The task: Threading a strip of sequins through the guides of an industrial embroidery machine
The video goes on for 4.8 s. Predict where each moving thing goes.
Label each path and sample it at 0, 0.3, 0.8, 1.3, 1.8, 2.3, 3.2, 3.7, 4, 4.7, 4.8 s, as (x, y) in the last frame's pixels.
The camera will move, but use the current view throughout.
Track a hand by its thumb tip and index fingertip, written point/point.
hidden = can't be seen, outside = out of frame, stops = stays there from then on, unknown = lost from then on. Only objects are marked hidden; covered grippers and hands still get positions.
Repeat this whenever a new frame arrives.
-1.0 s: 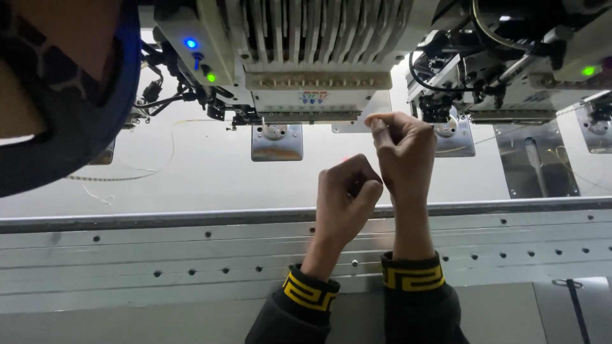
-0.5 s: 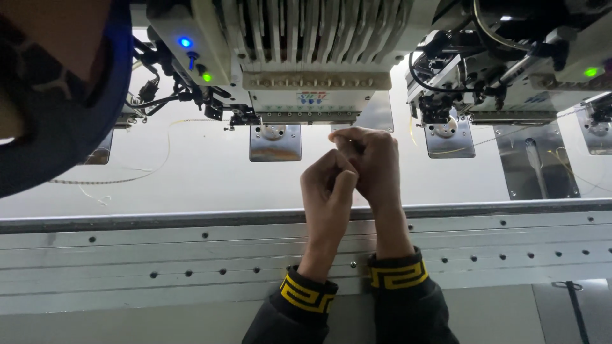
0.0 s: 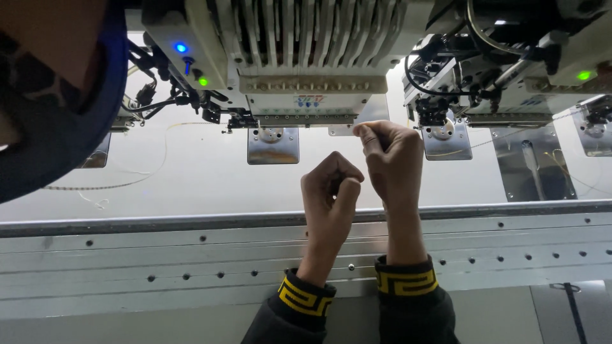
thin embroidery thread: (360, 155) (342, 158) (357, 154) (334, 156) (355, 150) (342, 154) (342, 151) (349, 147) (347, 148) stops
left hand: (356, 182)/(363, 183) (349, 179)/(354, 181) (349, 181)/(356, 179) (341, 175)/(348, 175) (351, 179)/(360, 176) (345, 174)/(351, 175) (343, 168)/(352, 162) (348, 167)/(356, 161) (342, 165)/(352, 160) (340, 164)/(346, 159) (338, 163)/(347, 157)
right hand: (363, 127)/(353, 130) (336, 138)/(331, 139) (367, 126)/(354, 132) (325, 138)/(321, 142) (361, 123)/(346, 131) (339, 140)/(331, 142) (337, 138)/(331, 142) (351, 129)/(342, 134) (350, 132)/(340, 137) (346, 131)/(335, 137) (344, 132)/(333, 139)

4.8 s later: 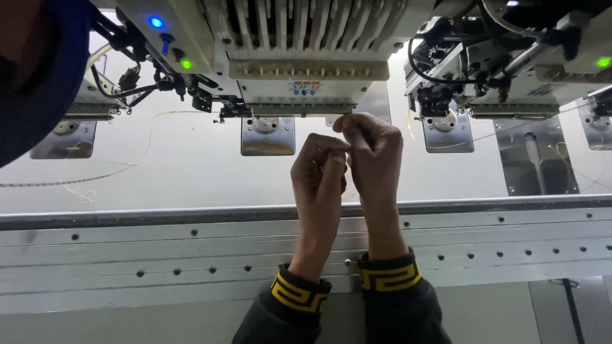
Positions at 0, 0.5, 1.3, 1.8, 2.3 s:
thin embroidery thread: (343, 138) (341, 138) (337, 142) (337, 146) (320, 148)
left hand: (338, 156)/(347, 150) (341, 154)/(347, 149) (336, 155)/(344, 155) (337, 160)/(344, 157) (324, 161)/(331, 161)
right hand: (345, 123)/(333, 130) (343, 125)/(336, 128) (329, 141)/(316, 135) (336, 152)/(319, 141) (322, 155)/(306, 145)

